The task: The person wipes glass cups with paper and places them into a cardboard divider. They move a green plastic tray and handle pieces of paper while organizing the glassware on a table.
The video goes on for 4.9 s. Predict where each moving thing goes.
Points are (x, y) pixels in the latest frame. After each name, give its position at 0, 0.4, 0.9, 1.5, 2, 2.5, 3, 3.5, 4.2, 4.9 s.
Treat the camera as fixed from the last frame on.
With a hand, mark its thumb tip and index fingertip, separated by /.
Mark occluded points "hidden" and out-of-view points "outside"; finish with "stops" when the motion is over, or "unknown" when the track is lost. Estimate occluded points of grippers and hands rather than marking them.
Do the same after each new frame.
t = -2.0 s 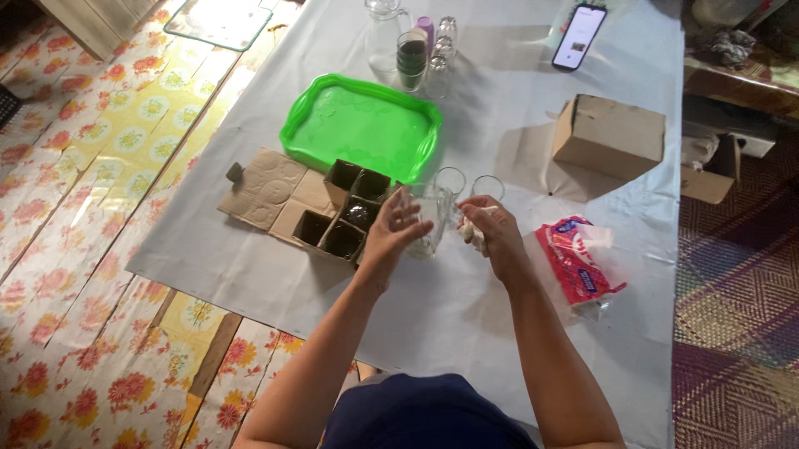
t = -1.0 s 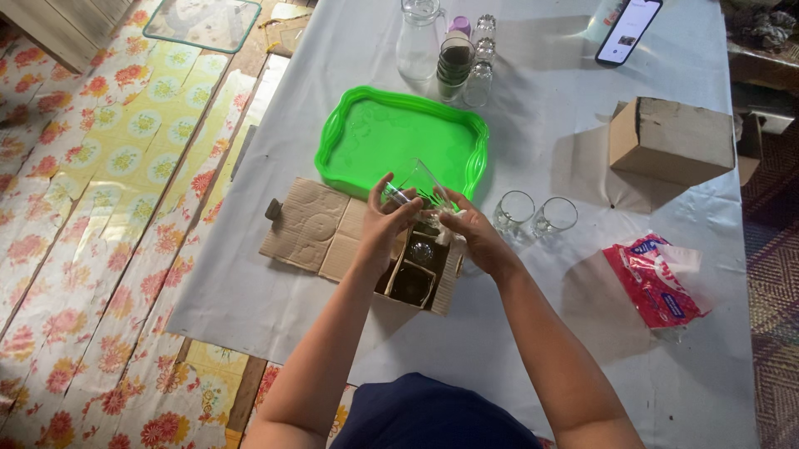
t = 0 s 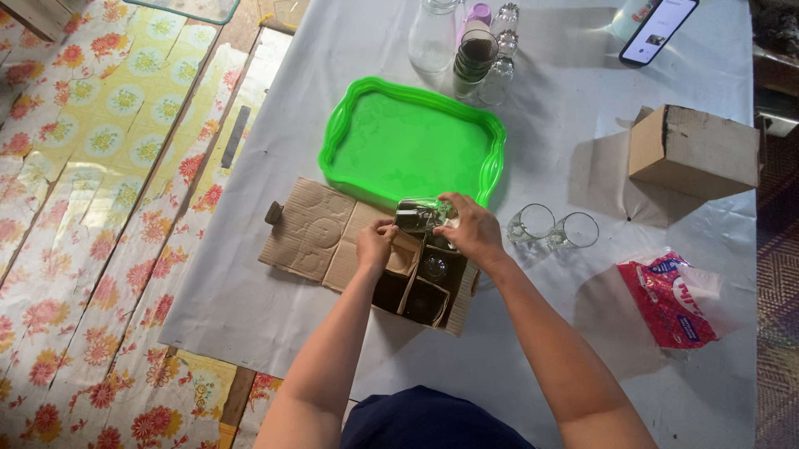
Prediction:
clear drinking glass: (424, 215) (418, 215) (407, 215) (405, 212) (406, 213) (407, 217) (404, 218) (407, 220) stops
crumpled white tissue paper: (451, 227) hidden hidden hidden hidden hidden hidden hidden (504, 249) (600, 309)
left hand: (396, 229)/(389, 223) (392, 229)/(391, 219) (391, 228)/(390, 218) (390, 226)/(391, 217) (393, 230)/(391, 219) (392, 227)/(391, 217) (392, 227)/(391, 217) (394, 227)/(392, 218) (445, 229)/(447, 216) (592, 316)/(580, 298)
right hand: (432, 234)/(439, 201) (434, 227)/(420, 208) (414, 223)/(404, 214) (409, 222)/(409, 195) (416, 219)/(405, 192) (428, 216)/(410, 197) (418, 214)/(415, 206) (418, 221)/(408, 220) (520, 249)/(509, 222) (617, 306)/(605, 292)

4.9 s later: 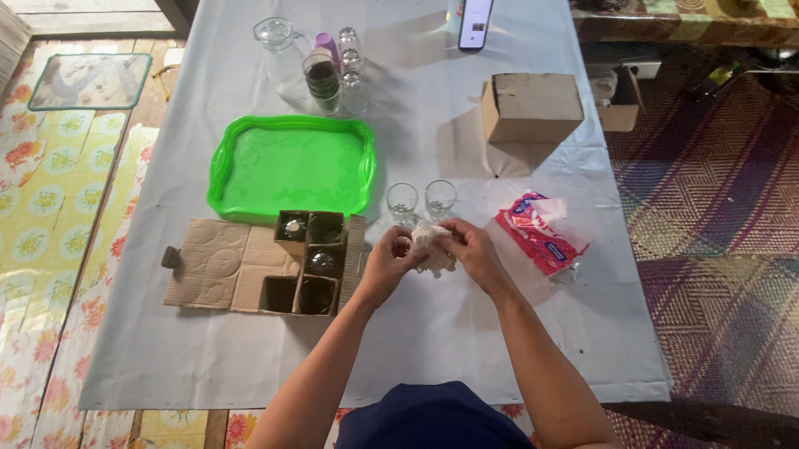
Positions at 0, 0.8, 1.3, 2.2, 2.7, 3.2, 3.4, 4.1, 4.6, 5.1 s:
crumpled white tissue paper: (431, 244) (494, 238) (510, 224) (529, 217) (508, 224) (526, 215) (545, 214) (507, 231) (505, 231) (514, 233)
left hand: (425, 252)/(417, 241) (489, 251)/(485, 224) (493, 252)/(483, 218) (427, 220)/(425, 219) (497, 228)/(495, 225) (452, 223)/(457, 220) (423, 219)/(427, 217) (465, 225)/(466, 216) (480, 237)/(482, 210) (478, 222)/(464, 221)
right hand: (437, 236)/(432, 229) (513, 226)/(503, 224) (552, 201)/(532, 186) (544, 208)/(537, 199) (511, 235)/(503, 216) (554, 198)/(544, 192) (570, 193)/(560, 185) (538, 214)/(530, 206) (550, 203)/(523, 202) (531, 211)/(526, 203)

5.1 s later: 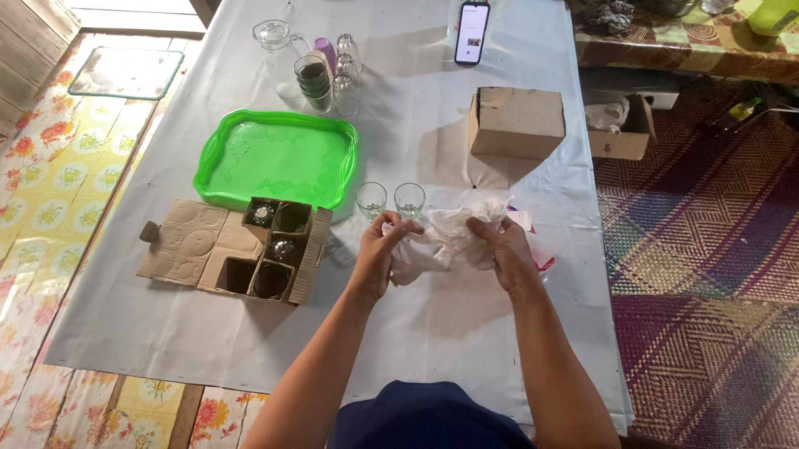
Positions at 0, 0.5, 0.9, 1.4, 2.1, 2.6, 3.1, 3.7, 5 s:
crumpled white tissue paper: (452, 238) (450, 237) (449, 245) (466, 230) (446, 245) (449, 228) (447, 231) (438, 173) (431, 237)
clear drinking glass: (409, 201) (409, 201) (409, 201) (409, 201) (409, 201) (409, 201) (409, 201) (409, 201) (422, 232)
left hand: (409, 221)/(403, 220) (420, 237)/(421, 228) (435, 239)/(436, 232) (405, 229)/(407, 228) (429, 246)/(426, 218) (434, 249)/(421, 219) (400, 225)/(400, 213) (358, 224)/(357, 215) (398, 234)/(404, 196)
right hand: (473, 219)/(475, 213) (491, 211)/(488, 208) (464, 231)/(457, 225) (505, 212)/(500, 208) (466, 228)/(456, 226) (445, 236)/(453, 222) (477, 222)/(473, 214) (432, 187)/(433, 169) (438, 225)/(424, 227)

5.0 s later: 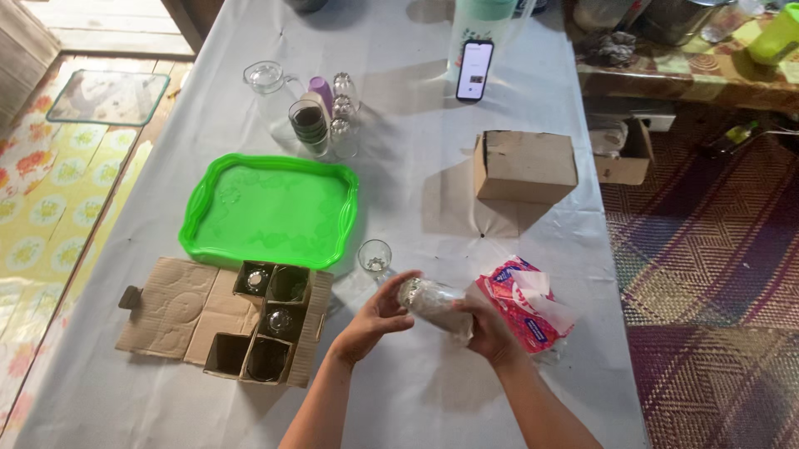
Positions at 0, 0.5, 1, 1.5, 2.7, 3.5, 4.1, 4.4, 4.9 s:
crumpled white tissue paper: (446, 312) (445, 335) (458, 346) (459, 346) (467, 339) (492, 326) (495, 313) (488, 305) (496, 306)
clear drinking glass: (436, 307) (439, 326) (451, 331) (454, 338) (460, 313) (469, 337) (473, 327) stops
left hand: (414, 325)/(417, 275) (429, 305)/(424, 296) (440, 329)/(416, 310) (459, 355)/(444, 304) (460, 329)/(471, 310) (447, 330)/(480, 324) (452, 324)/(482, 322) (495, 362)/(460, 301) (494, 367)/(464, 301)
right hand: (454, 301)/(437, 298) (422, 391)/(423, 331) (429, 388)/(432, 337) (451, 379)/(438, 345) (459, 372)/(455, 344) (506, 306)/(486, 315) (510, 289)/(495, 294) (476, 298)/(479, 297) (481, 296)/(483, 300)

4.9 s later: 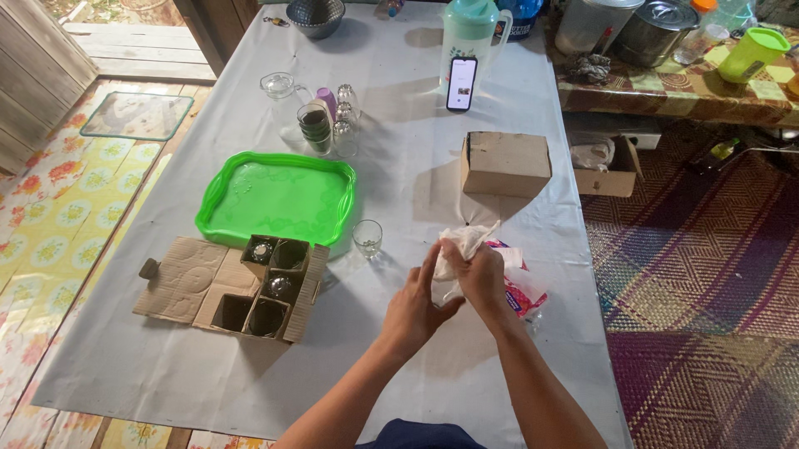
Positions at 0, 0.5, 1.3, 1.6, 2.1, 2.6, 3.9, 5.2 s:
crumpled white tissue paper: (462, 252) (462, 253) (445, 242) (423, 254) (431, 252) (418, 261) (418, 247) (440, 288)
clear drinking glass: (448, 276) (446, 269) (424, 270) (411, 264) (415, 261) (412, 266) (415, 262) (431, 281)
left hand: (459, 302)/(433, 244) (447, 283)/(433, 252) (444, 291)/(411, 243) (440, 276)/(408, 246) (438, 277)/(420, 248) (443, 278)/(438, 257) (403, 255)/(416, 245) (415, 255)/(417, 248)
right hand: (448, 242)/(452, 249) (464, 234)/(460, 244) (439, 253)/(440, 246) (432, 266)/(435, 254) (436, 269)/(437, 255) (425, 272)/(428, 255) (423, 265)/(425, 245) (435, 310)/(431, 289)

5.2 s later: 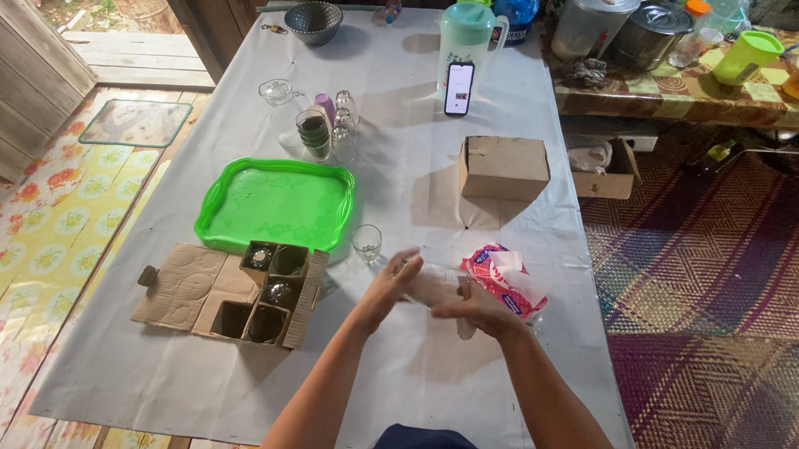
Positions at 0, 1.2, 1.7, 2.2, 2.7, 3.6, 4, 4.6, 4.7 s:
crumpled white tissue paper: (441, 292) (371, 291) (364, 289) (364, 279) (350, 300) (324, 278) (371, 254) (377, 265) (373, 259)
clear drinking glass: (432, 284) (369, 285) (347, 277) (341, 268) (346, 286) (358, 263) (372, 267) (360, 281) (371, 277)
left hand: (417, 259)/(418, 251) (351, 253)/(356, 267) (313, 276)/(334, 236) (311, 244)/(330, 230) (327, 270)/(345, 259) (331, 243)/(364, 235) (379, 304)/(364, 250) (358, 283)/(369, 247) (381, 306)/(362, 252)
right hand: (436, 314)/(432, 292) (350, 327)/(354, 293) (370, 270)/(359, 266) (340, 293)/(350, 275) (341, 314)/(347, 283) (321, 288)/(326, 274) (369, 236)/(383, 222) (379, 235)/(383, 222) (366, 241)/(374, 228)

